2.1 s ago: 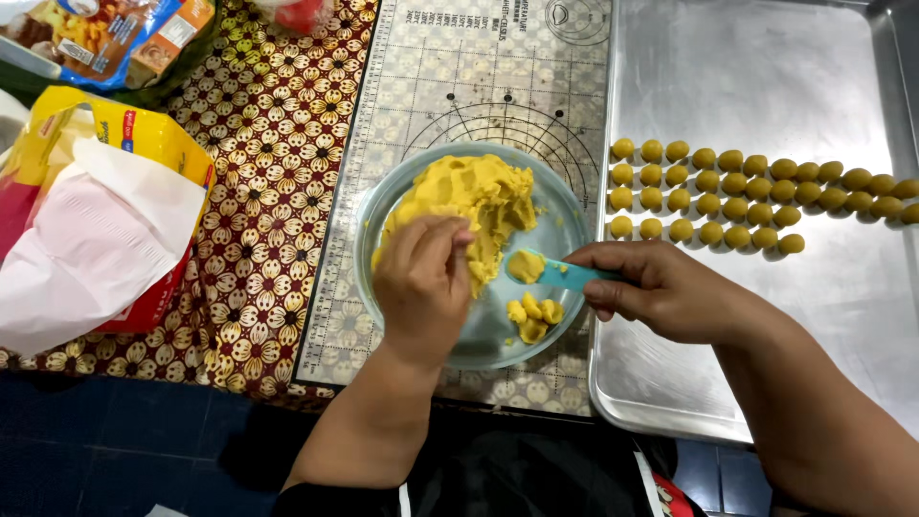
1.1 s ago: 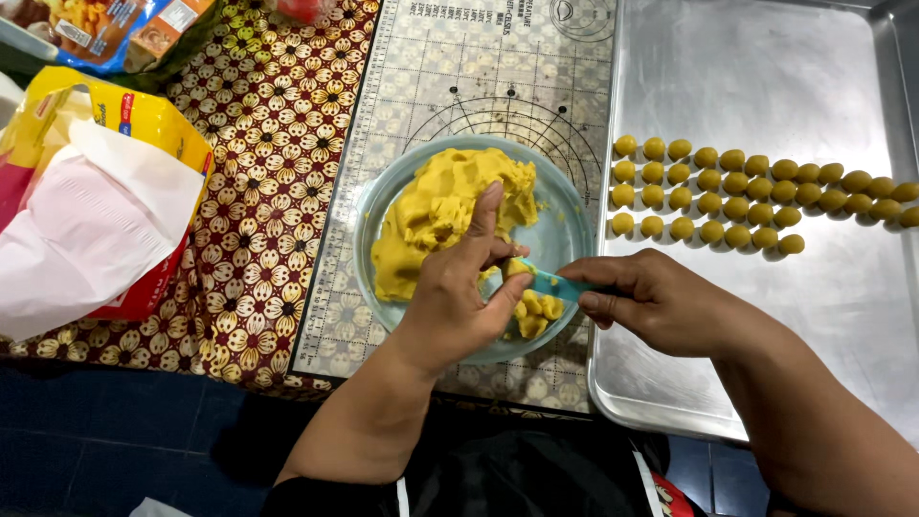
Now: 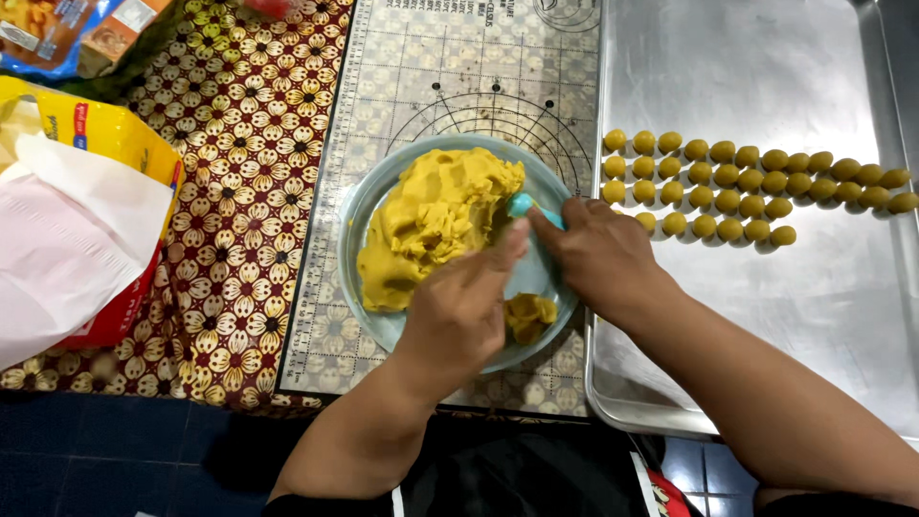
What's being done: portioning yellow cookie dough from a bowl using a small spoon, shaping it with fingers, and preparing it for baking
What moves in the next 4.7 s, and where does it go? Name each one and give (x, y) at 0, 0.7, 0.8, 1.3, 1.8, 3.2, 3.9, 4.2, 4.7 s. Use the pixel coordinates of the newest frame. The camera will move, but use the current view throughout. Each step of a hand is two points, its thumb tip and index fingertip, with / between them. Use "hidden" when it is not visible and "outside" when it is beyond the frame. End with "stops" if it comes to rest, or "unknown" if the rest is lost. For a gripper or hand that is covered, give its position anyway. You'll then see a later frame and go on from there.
small turquoise measuring spoon: (543, 214) (562, 251) (569, 259) (560, 280) (559, 289) (555, 283) (549, 294) (540, 286) (576, 226)
small yellow dough portion: hidden (537, 260) (535, 262) (515, 277) (521, 289) (520, 274) (510, 280) stops
left hand: (494, 269)/(527, 217) (503, 265)/(492, 217) (516, 274)/(502, 213) (535, 285)/(534, 256) (517, 272)/(533, 263) (517, 290)/(529, 245) (521, 288)/(528, 252) (508, 276)/(512, 236) (501, 281)/(538, 263)
right hand: (574, 244)/(533, 210) (609, 260)/(571, 246) (609, 269)/(567, 254) (588, 290)/(552, 288) (585, 296)/(550, 297) (584, 293)/(552, 296) (577, 314)/(547, 291) (566, 300)/(543, 294) (609, 246)/(589, 247)

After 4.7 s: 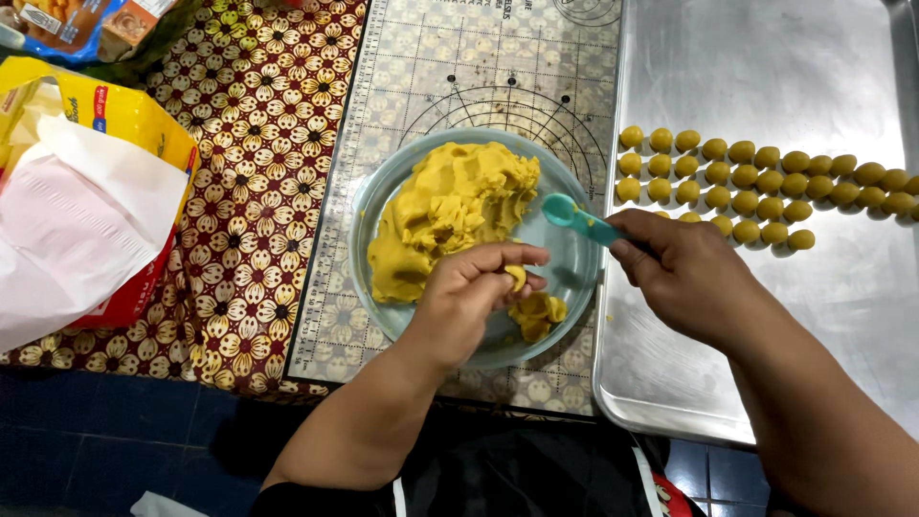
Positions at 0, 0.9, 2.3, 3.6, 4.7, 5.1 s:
small turquoise measuring spoon: (586, 224) (591, 206) (558, 241) (583, 253) (574, 255) (588, 241)
small yellow dough portion: (514, 277) hidden (496, 340) stops
small yellow dough portion: hidden hidden (515, 242) (549, 244) (551, 231) (552, 226)
left hand: (509, 277)/(547, 259) (503, 339)/(562, 346) (541, 200)/(555, 159) (546, 240)/(554, 185) (556, 242)/(560, 236) (555, 249)/(564, 196)
right hand: (619, 245)/(599, 245) (620, 232)/(610, 224) (619, 259)/(578, 239) (613, 265)/(585, 264) (598, 267)/(570, 272) (623, 258)/(588, 250)

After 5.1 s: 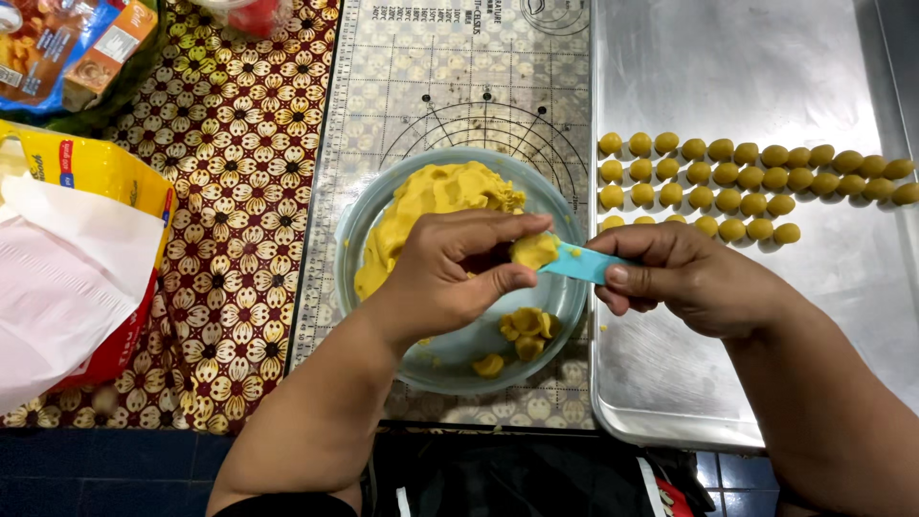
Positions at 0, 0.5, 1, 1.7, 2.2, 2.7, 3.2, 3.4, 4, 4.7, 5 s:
small turquoise measuring spoon: (573, 261) (568, 269) (566, 266) (561, 275) (562, 270) (554, 282) (547, 278) (551, 269) (552, 210) (512, 223) (513, 238)
small yellow dough portion: (534, 251) (528, 254) (529, 256) (520, 265) (525, 261) (511, 266) hidden hidden hidden hidden hidden
left hand: (538, 278)/(543, 225) (523, 232)/(518, 237) (468, 221)/(461, 200) (497, 225)/(500, 229) (487, 223)/(462, 218) (532, 281)/(530, 230) (504, 263)/(506, 222) (484, 248)/(511, 228) (522, 321)/(546, 327) (464, 233)/(473, 212) (464, 238)/(473, 212)
right hand: (608, 277)/(574, 270) (589, 286)/(553, 278) (594, 282)/(565, 283) (587, 288)/(555, 286) (588, 285)/(556, 278) (581, 299)/(553, 293) (574, 300)/(550, 278) (582, 286)/(557, 274) (601, 247)/(565, 224) (558, 261)/(524, 235) (556, 269)/(528, 251)

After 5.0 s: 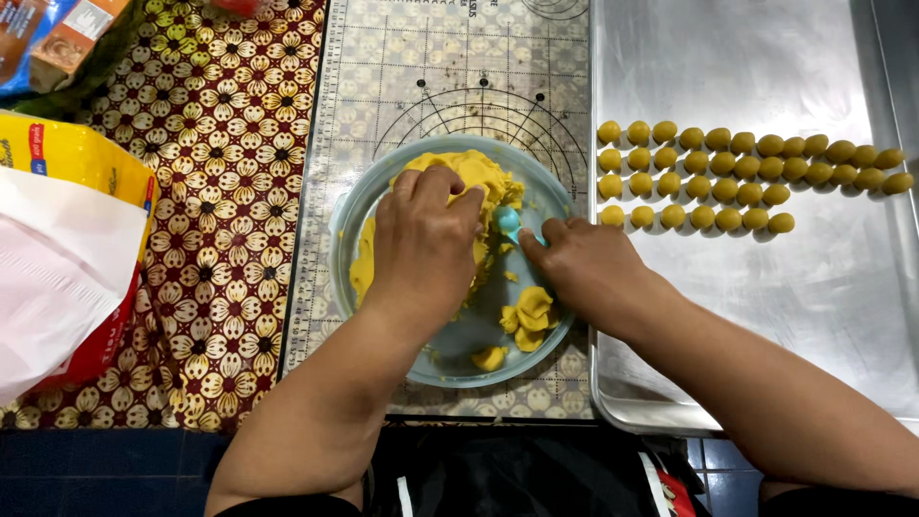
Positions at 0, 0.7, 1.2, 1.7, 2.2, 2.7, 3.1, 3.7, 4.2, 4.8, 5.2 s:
small turquoise measuring spoon: (514, 225) (531, 258) (552, 251) (540, 274) (578, 239) (568, 256) (569, 259) (582, 244) (575, 254) (575, 251) (564, 261)
small yellow dough portion: hidden hidden hidden hidden (538, 231) (524, 243) (525, 248) (539, 229) (534, 242) (534, 236) (525, 252)
left hand: (466, 226)/(475, 198) (467, 226)/(475, 194) (473, 224)/(475, 193) (488, 219)/(482, 186) (530, 258)/(546, 191) (543, 256)/(549, 227) (541, 247)/(549, 236) (554, 261)/(548, 202) (513, 204)/(508, 204) (526, 241)/(530, 199) (512, 228)/(518, 238)
right hand: (558, 257)/(529, 239) (593, 263)/(549, 259) (612, 262)/(569, 256) (600, 270)/(560, 278) (619, 257)/(584, 237) (601, 275)/(564, 261) (598, 276)/(566, 270) (616, 260)/(582, 262) (613, 274)/(576, 275) (606, 271)/(571, 262) (593, 277)/(561, 276)

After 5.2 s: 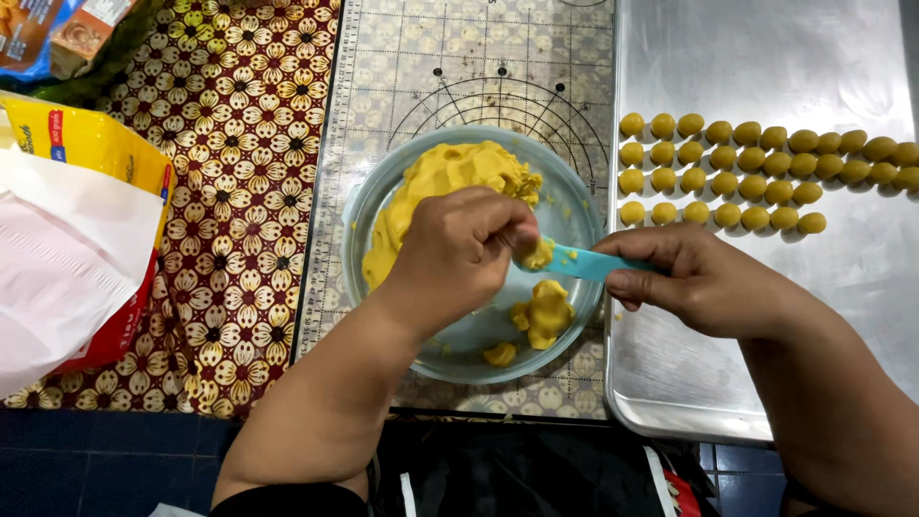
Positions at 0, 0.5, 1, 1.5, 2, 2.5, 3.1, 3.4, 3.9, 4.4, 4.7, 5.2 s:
small turquoise measuring spoon: (577, 263) (582, 253) (571, 265) (573, 238) (580, 181) (542, 191) (543, 250) (582, 252) (571, 261) (571, 270) (578, 260) (571, 275)
small yellow dough portion: hidden hidden hidden hidden hidden hidden (524, 251) (546, 244) (531, 246) (540, 269) (546, 255) (529, 256)
left hand: (524, 228)/(531, 239) (524, 225)/(505, 198) (536, 256)/(533, 197) (530, 213)/(530, 213) (537, 303)/(573, 294) (504, 210)/(525, 197) (504, 198)/(514, 182) (539, 254)/(552, 189) (553, 248)/(558, 234) (555, 255)/(557, 241) (542, 243)/(556, 245) (549, 266)/(554, 248)
right hand: (607, 280)/(574, 277) (616, 274)/(580, 269) (605, 287)/(569, 281) (604, 266)/(582, 263) (607, 208)/(600, 189) (586, 241)/(558, 202) (593, 260)/(561, 255) (610, 255)/(581, 269) (593, 269)/(564, 280) (592, 277)/(569, 285) (602, 270)/(572, 279) (595, 289)/(562, 288)

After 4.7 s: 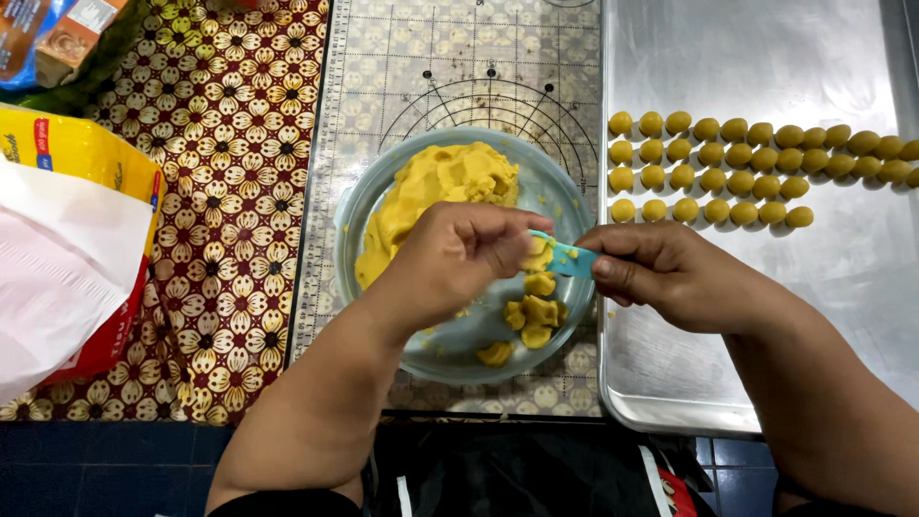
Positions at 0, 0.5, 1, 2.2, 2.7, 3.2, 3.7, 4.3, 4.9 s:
small turquoise measuring spoon: (569, 258) (563, 273) (560, 260) (536, 235) (548, 235) (576, 272) (573, 272) (582, 252) (554, 231)
small yellow dough portion: (537, 254) (520, 255) hidden (537, 280) stops
small yellow dough portion: hidden hidden hidden hidden hidden (536, 264) (532, 267) (544, 242) hidden
left hand: (532, 242)/(546, 243) (540, 265)/(545, 247) (497, 225)/(512, 262) (508, 227)/(529, 209) (518, 225)/(526, 203) (556, 279)/(572, 247) (536, 234)/(559, 243) (536, 270)/(557, 213) (486, 243)/(528, 212)
right hand: (593, 267)/(563, 277) (586, 286)/(554, 287) (580, 274)/(565, 264) (533, 267)/(526, 235) (599, 246)/(561, 233) (604, 283)/(572, 288) (595, 281)/(568, 291) (610, 263)/(579, 273) (558, 247)/(545, 229)

